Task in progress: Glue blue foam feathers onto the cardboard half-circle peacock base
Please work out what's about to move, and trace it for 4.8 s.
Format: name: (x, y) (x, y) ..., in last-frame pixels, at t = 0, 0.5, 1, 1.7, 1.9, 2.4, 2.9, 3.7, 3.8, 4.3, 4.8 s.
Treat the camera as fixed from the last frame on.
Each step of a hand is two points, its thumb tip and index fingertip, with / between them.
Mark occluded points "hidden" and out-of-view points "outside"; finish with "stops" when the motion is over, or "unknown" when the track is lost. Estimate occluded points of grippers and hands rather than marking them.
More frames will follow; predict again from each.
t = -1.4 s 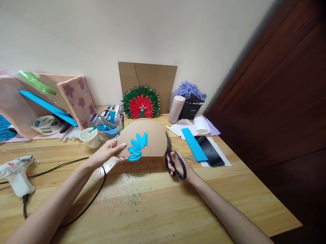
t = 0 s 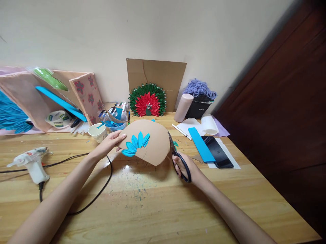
cardboard half-circle with blue feathers: (145, 142) (141, 144) (153, 135) (156, 135) (156, 136) (157, 136) (159, 138) (160, 138) (160, 138) (153, 139) (154, 131)
black-handled scissors: (175, 153) (173, 154) (181, 145) (184, 146) (185, 145) (189, 142) (188, 143) (190, 143) (190, 143) (182, 148) (180, 148)
left hand: (128, 137)/(127, 140) (124, 137)/(124, 140) (132, 137)/(138, 137) (140, 146)/(144, 149) (137, 145)/(143, 147) (138, 145)/(143, 149) (141, 151)/(145, 153) (140, 149)/(145, 153) (140, 149)/(144, 153) (134, 142)/(141, 142) (162, 143)/(162, 146)
right hand: (174, 155)/(173, 163) (169, 158)/(173, 165) (172, 147)/(173, 151) (176, 147)/(177, 152) (177, 146)/(178, 151) (182, 143)/(180, 145) (181, 145)/(182, 145) (183, 144)/(183, 144) (183, 144)/(183, 144) (175, 149)/(176, 153) (177, 146)/(171, 152)

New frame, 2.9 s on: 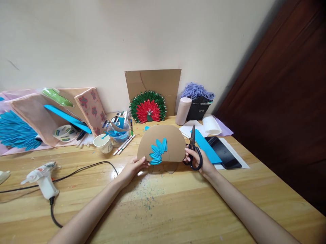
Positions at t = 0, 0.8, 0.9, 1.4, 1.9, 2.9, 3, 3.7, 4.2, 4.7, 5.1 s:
cardboard half-circle with blue feathers: (162, 144) (163, 144) (163, 144) (157, 145) (157, 137) (155, 136) (156, 135) (162, 137) stops
black-handled scissors: (192, 146) (193, 146) (193, 146) (186, 152) (184, 152) (182, 153) (182, 152) (186, 151) stops
left hand: (146, 158)/(150, 160) (145, 156)/(150, 160) (144, 156)/(149, 160) (138, 150)/(145, 149) (165, 148)/(167, 151) (168, 148)/(167, 151) (168, 148)/(167, 151) (169, 150)/(167, 151) (162, 149)/(161, 151) (164, 151)/(165, 151) (164, 149)/(160, 158)
right hand: (185, 148)/(186, 149) (186, 147)/(187, 147) (186, 148)/(187, 148) (179, 154)/(180, 158) (181, 151)/(175, 157) (184, 154)/(178, 163) (187, 154)/(178, 162) (190, 151)/(179, 160) (194, 151)/(180, 161) (199, 152)/(179, 160) (186, 151)/(184, 161)

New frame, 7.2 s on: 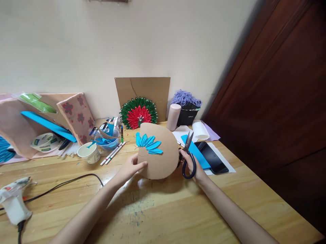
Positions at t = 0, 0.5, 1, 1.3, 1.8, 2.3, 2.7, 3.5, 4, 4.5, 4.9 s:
cardboard half-circle with blue feathers: (157, 151) (154, 149) (155, 159) (156, 157) (152, 146) (150, 146) (145, 143) (120, 157) (132, 153) (131, 153) (143, 159)
black-handled scissors: hidden (185, 155) (187, 154) (189, 154) (182, 159) (175, 161) (178, 158) (172, 169) (173, 169) (174, 167) (175, 161)
left hand: (150, 162)/(153, 157) (145, 152)/(145, 147) (146, 160)/(146, 153) (136, 146)/(136, 154) (147, 154)/(150, 150) (147, 155)/(148, 149) (136, 146)/(136, 139) (116, 144)/(109, 151) (126, 150)/(128, 150) (124, 147)/(126, 144) (130, 148)/(133, 148)

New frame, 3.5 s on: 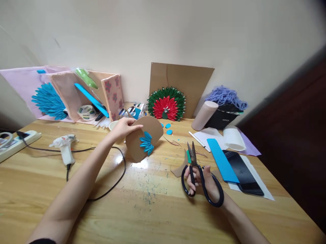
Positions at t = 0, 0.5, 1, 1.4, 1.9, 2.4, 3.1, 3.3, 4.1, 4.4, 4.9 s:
cardboard half-circle with blue feathers: (144, 139) (155, 139) (154, 138) (166, 147) (173, 139) (167, 131) (170, 142) (170, 141) (170, 137) (167, 130) (170, 131)
black-handled scissors: (195, 166) (197, 167) (198, 165) (200, 160) (216, 155) (194, 161) (199, 164) (198, 164) (200, 163) (199, 162) (218, 157)
left hand: (143, 126)/(135, 131) (151, 134)/(152, 135) (150, 131)/(151, 129) (157, 133)/(157, 134) (161, 139)/(161, 136) (170, 142)/(169, 136) (181, 157)/(184, 157) (181, 155)/(183, 152) (178, 150)/(176, 143) (172, 141)/(169, 132) (165, 137)/(162, 134)
right hand: (207, 165)/(182, 174) (212, 165)/(189, 177) (212, 163)/(189, 175) (189, 162)/(189, 168) (212, 151)/(203, 155) (209, 163)/(179, 166) (208, 165)/(184, 170) (206, 166)/(187, 170) (204, 163)/(190, 169) (199, 163)/(192, 171) (224, 154)/(204, 159)

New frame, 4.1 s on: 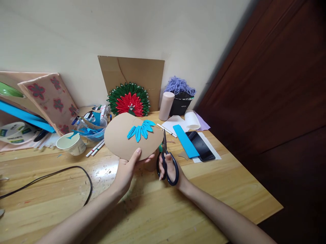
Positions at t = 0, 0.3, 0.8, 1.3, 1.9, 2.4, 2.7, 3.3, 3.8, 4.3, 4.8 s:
cardboard half-circle with blue feathers: (133, 138) (129, 132) (133, 132) (115, 142) (113, 143) (114, 142) (114, 142) (134, 157) (143, 148) (127, 125) (139, 133)
black-handled scissors: (166, 154) (164, 154) (178, 144) (178, 146) (177, 147) (176, 147) (176, 147) (166, 152) (178, 141) (153, 164) (163, 154)
left hand: (142, 149)/(141, 141) (134, 142)/(133, 133) (127, 140)/(126, 136) (106, 134)/(103, 140) (102, 136)/(108, 136) (103, 133)/(107, 134) (100, 131)/(105, 134) (116, 136)/(124, 143) (125, 155)/(125, 155) (125, 139)/(130, 134) (154, 146)/(152, 150)
right hand: (167, 153)/(159, 163) (163, 155)/(161, 163) (181, 140)/(169, 149) (179, 144)/(170, 152) (178, 145)/(170, 153) (178, 146)/(168, 153) (176, 146)/(168, 154) (155, 159)/(160, 162) (175, 139)/(170, 146) (164, 163)/(144, 176) (170, 153)/(149, 164)

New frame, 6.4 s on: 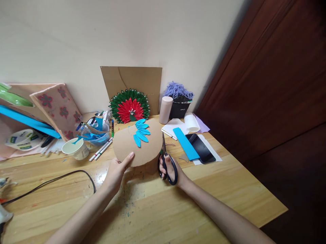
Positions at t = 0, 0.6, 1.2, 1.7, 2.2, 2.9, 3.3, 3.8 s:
left hand: (134, 154)/(135, 151) (135, 156)/(135, 151) (137, 156)/(137, 151) (135, 154)/(133, 148) (135, 154)/(134, 148) (134, 153)/(134, 149) (129, 149)/(131, 143) (126, 147)/(127, 141)
right hand: (168, 156)/(160, 164) (175, 154)/(161, 165) (171, 153)/(160, 165) (166, 153)/(160, 164) (167, 152)/(160, 164) (168, 152)/(161, 164) (169, 154)/(161, 164) (166, 155)/(163, 164)

